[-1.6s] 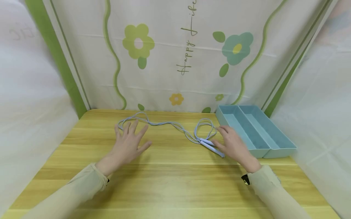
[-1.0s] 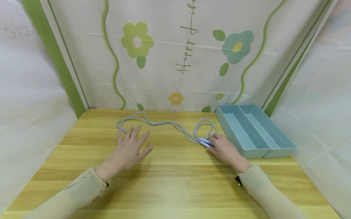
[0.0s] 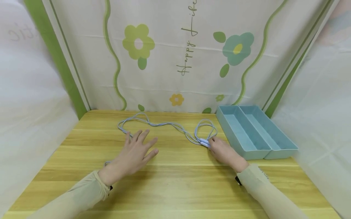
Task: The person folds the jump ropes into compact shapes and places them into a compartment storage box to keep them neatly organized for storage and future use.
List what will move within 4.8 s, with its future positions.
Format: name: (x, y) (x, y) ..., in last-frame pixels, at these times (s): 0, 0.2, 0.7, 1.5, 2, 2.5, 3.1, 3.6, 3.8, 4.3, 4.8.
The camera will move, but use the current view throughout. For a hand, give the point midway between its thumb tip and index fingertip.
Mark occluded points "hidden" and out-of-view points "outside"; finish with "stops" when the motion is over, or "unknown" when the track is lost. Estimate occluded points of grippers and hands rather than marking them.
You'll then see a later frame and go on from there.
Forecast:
light blue jump rope: (191, 135) (191, 135) (191, 136) (195, 139) (202, 133) (202, 132) (199, 134) (196, 136) (196, 136) (192, 129) (196, 128)
right hand: (210, 147) (210, 147) (211, 146) (211, 146) (212, 140) (212, 138) (208, 142) (208, 144) (209, 144) (213, 132) (216, 124)

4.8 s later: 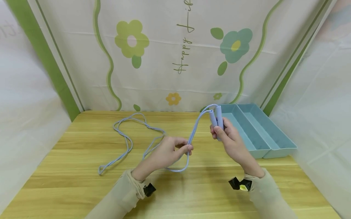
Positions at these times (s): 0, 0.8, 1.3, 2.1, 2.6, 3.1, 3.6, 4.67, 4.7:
light blue jump rope: (194, 130) (196, 127) (192, 131) (196, 131) (198, 131) (210, 130) (209, 130) (196, 142) (196, 142)
left hand: (193, 151) (193, 149) (191, 150) (192, 147) (197, 151) (200, 160) (193, 161) (175, 157) (175, 156)
right hand: (215, 125) (196, 133) (191, 141) (190, 138) (193, 139) (203, 134) (205, 136) (195, 142) (195, 143)

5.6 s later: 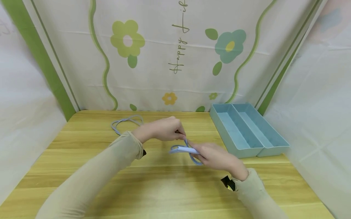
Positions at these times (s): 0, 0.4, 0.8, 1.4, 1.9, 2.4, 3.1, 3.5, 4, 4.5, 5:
light blue jump rope: (186, 150) (186, 148) (191, 145) (193, 144) (197, 142) (199, 140) (194, 135) (195, 135) (198, 134) stops
left hand: (185, 142) (189, 146) (190, 142) (191, 144) (194, 142) (196, 142) (195, 142) (199, 146) stops
right hand: (188, 150) (190, 149) (194, 146) (195, 148) (195, 143) (199, 138) (198, 136) (196, 138) (200, 141) (201, 141) (198, 133)

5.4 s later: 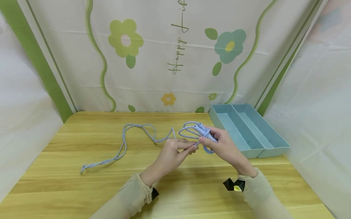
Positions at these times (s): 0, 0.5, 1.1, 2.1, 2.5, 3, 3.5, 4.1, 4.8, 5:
light blue jump rope: (201, 133) (204, 132) (202, 135) (197, 145) (195, 149) (193, 152) (191, 151) (195, 145) (191, 137) (191, 137)
left hand: (198, 148) (193, 149) (189, 148) (185, 148) (184, 146) (182, 145) (184, 144) (192, 142) (191, 144) (191, 146)
right hand: (198, 136) (203, 136) (202, 140) (194, 145) (192, 149) (190, 152) (188, 150) (188, 147) (190, 140) (191, 140)

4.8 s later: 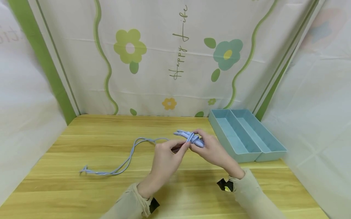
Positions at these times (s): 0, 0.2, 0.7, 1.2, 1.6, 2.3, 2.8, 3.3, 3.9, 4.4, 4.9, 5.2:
light blue jump rope: (190, 138) (190, 139) (191, 140) (191, 139) (191, 138) (190, 137) (192, 136) (193, 137) (194, 136) (193, 137) (190, 141) (188, 146)
left hand: (190, 144) (190, 147) (190, 150) (188, 149) (188, 149) (188, 149) (189, 151) (190, 151) (189, 151) (187, 151) (183, 152) (178, 155)
right hand: (189, 141) (190, 142) (189, 145) (188, 143) (188, 143) (187, 141) (188, 141) (190, 141) (191, 139) (190, 140) (188, 144) (185, 148)

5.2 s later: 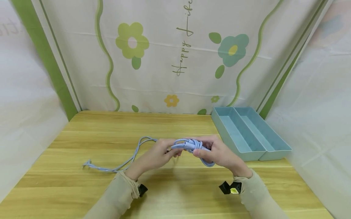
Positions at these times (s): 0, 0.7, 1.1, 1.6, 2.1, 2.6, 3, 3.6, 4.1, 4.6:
light blue jump rope: (192, 145) (192, 152) (191, 154) (189, 154) (195, 143) (197, 137) (196, 136) (194, 134) (193, 134) (196, 132)
left hand: (182, 154) (183, 150) (185, 152) (184, 147) (188, 143) (192, 135) (190, 138) (188, 139) (187, 142) (190, 144)
right hand: (189, 147) (189, 154) (187, 158) (184, 156) (188, 143) (193, 136) (191, 136) (189, 136) (190, 137) (193, 135)

